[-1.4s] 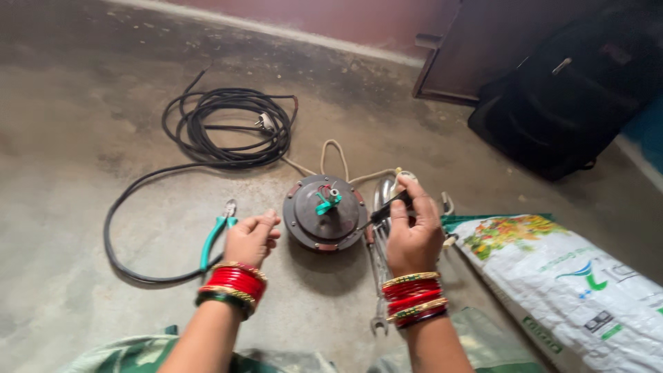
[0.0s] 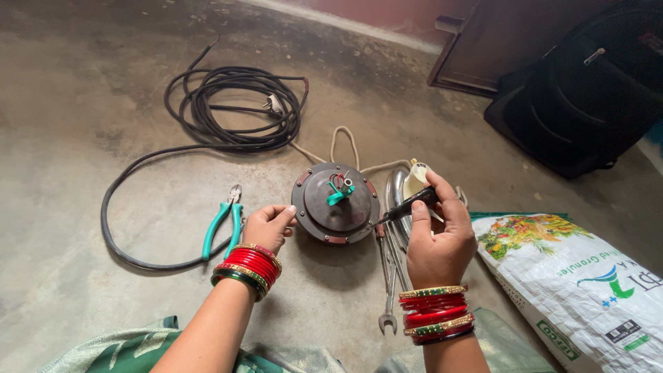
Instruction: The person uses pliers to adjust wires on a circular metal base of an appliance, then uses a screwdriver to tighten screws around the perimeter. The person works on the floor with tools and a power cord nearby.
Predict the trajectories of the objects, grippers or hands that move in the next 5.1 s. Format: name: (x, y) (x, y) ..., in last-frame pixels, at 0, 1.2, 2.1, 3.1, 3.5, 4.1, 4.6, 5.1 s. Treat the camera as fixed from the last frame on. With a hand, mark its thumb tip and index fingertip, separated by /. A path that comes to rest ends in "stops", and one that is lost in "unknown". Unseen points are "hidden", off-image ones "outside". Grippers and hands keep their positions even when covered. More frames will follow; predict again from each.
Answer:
right hand: (414, 200)/(429, 170) (416, 197)/(432, 176) (406, 199)/(427, 179) (408, 196)/(425, 171) (399, 198)/(422, 183) (403, 196)/(427, 176) (403, 195)/(422, 175) (402, 196)/(421, 177)

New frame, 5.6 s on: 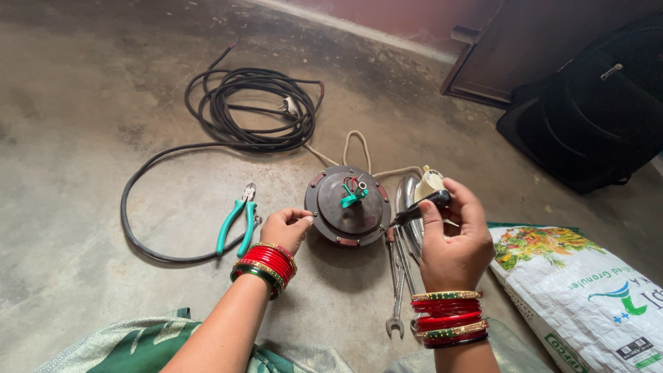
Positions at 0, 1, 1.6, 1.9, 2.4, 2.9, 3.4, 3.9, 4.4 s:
left hand: (309, 218)/(309, 218) (309, 219)/(309, 218) (310, 219)/(310, 218) (310, 218)/(310, 217) (312, 222)/(312, 219) (313, 225)/(314, 222) (316, 230)/(308, 216) stops

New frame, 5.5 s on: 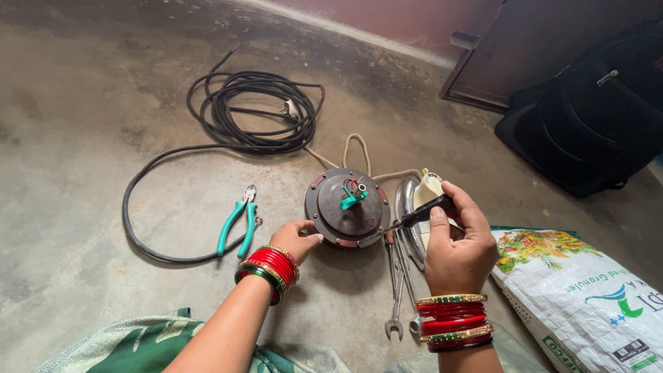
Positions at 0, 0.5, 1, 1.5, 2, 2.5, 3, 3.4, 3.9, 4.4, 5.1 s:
right hand: (437, 205)/(448, 182) (441, 200)/(451, 181) (436, 200)/(448, 181) (437, 202)/(447, 183) (431, 201)/(446, 186) (424, 202)/(442, 189) (428, 202)/(445, 183) (432, 201)/(446, 184) (431, 199)/(443, 181) (423, 206)/(445, 187) (429, 202)/(438, 182)

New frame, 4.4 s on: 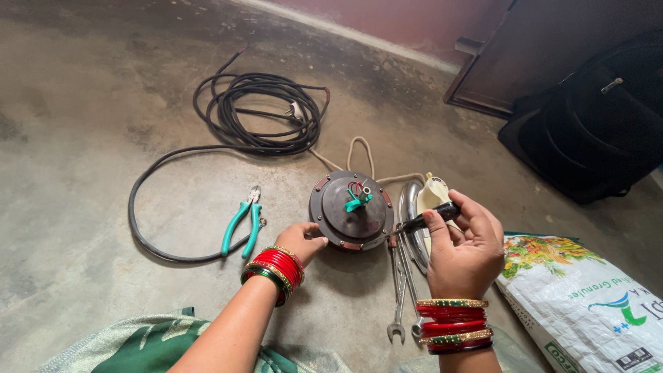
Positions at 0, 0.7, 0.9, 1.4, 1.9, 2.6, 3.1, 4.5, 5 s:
black-handled screwdriver: (421, 221) (418, 218) (416, 221) (416, 222) (410, 220) (419, 226) (419, 228) (304, 196) (304, 194)
small dark screw: hidden hidden hidden hidden hidden hidden hidden (360, 248) (379, 241)
left hand: (325, 240)/(315, 227) (326, 241)/(316, 227) (326, 241)/(316, 226) (326, 240)/(316, 227) (325, 241)/(315, 227) (325, 241)/(314, 225) (325, 241)/(315, 227) (311, 210)/(306, 199) (312, 210)/(307, 198)
right hand: (429, 210)/(451, 193) (435, 207)/(445, 187) (427, 208)/(444, 191) (428, 209)/(441, 195) (424, 212)/(441, 191) (432, 215)/(450, 192) (431, 219)/(447, 195) (353, 248)/(361, 242) (386, 242)/(381, 236)

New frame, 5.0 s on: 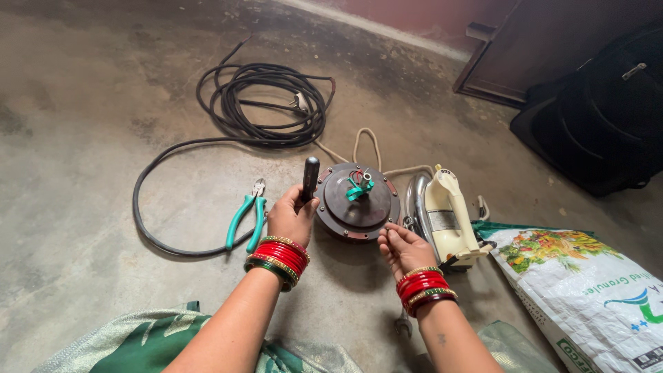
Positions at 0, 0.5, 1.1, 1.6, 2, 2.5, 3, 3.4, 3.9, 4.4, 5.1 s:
black-handled screwdriver: (309, 184) (310, 184) (310, 183) (311, 182) (311, 184) (352, 193) (394, 211) (415, 207) (401, 211) (395, 205) (395, 205)
small dark screw: (385, 227) hidden hidden (402, 287) stops
open-ended steel wrench: (406, 279) (406, 279) (402, 249) (414, 250) (433, 308) stops
left hand: (317, 200)/(312, 188) (317, 201)/(313, 189) (318, 199)/(312, 186) (319, 200)/(312, 188) (319, 202)/(312, 189) (346, 217)/(347, 199) (357, 215)/(351, 200) (318, 195)/(326, 219) (324, 200)/(326, 219) (327, 203)/(324, 211) (330, 206)/(326, 227)
right hand: (393, 232)/(388, 227) (387, 266)/(388, 264) (395, 263)/(398, 257) (409, 277)/(405, 258) (387, 275)/(388, 270) (401, 234)/(407, 219) (397, 213)/(403, 200) (428, 203)/(444, 190) (409, 204)/(426, 189) (405, 200)/(421, 185) (402, 200)/(420, 182)

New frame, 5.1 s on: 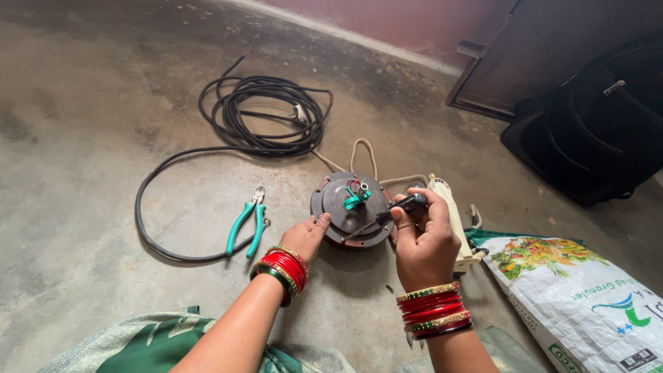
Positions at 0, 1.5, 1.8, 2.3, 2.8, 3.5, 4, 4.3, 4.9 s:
black-handled screwdriver: (390, 213) (379, 205) (379, 195) (383, 197) (384, 201) (390, 208) (388, 205) (385, 201) (386, 209)
left hand: (327, 215)/(323, 235) (334, 226)/(332, 226) stops
right hand: (397, 209)/(414, 192) (373, 185)/(393, 173) (380, 181)/(392, 158) (381, 177)/(397, 160) (383, 182)/(402, 166) (393, 189)/(418, 177) (391, 185)/(409, 168) (390, 186)/(404, 166) (390, 186)/(404, 173)

